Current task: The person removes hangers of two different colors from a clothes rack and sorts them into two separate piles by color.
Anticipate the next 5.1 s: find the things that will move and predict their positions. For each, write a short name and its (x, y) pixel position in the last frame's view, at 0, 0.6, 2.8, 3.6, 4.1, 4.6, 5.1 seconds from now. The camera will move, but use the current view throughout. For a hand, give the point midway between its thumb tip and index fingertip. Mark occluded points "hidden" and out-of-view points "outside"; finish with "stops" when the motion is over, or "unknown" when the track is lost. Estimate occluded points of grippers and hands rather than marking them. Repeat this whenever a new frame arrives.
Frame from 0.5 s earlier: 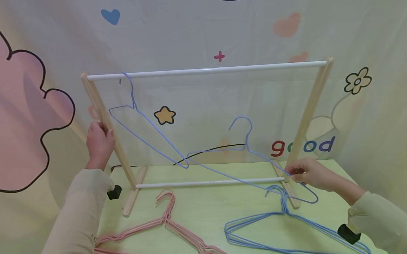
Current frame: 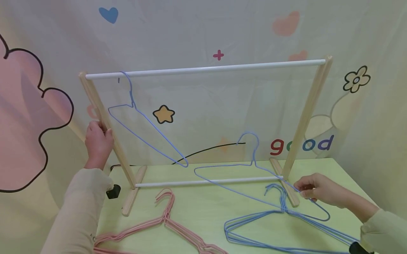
blue wire hanger: (257, 178) (275, 202) hidden hidden hidden hidden hidden
right hand: (293, 188) (317, 210) unknown

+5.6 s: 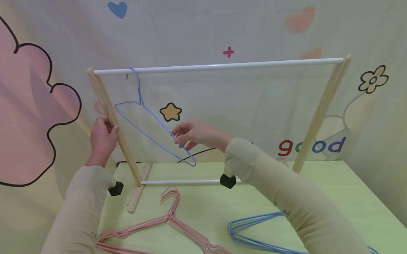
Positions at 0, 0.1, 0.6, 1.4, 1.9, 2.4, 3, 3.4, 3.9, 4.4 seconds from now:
blue wire hanger: (148, 124) (147, 125) (149, 114) (185, 104) (218, 105) (244, 127) (257, 163) (265, 183) (280, 205) hidden
right hand: (178, 139) (178, 141) (182, 136) (227, 126) (263, 126) (289, 145) (301, 176) (305, 195) (322, 215) unknown

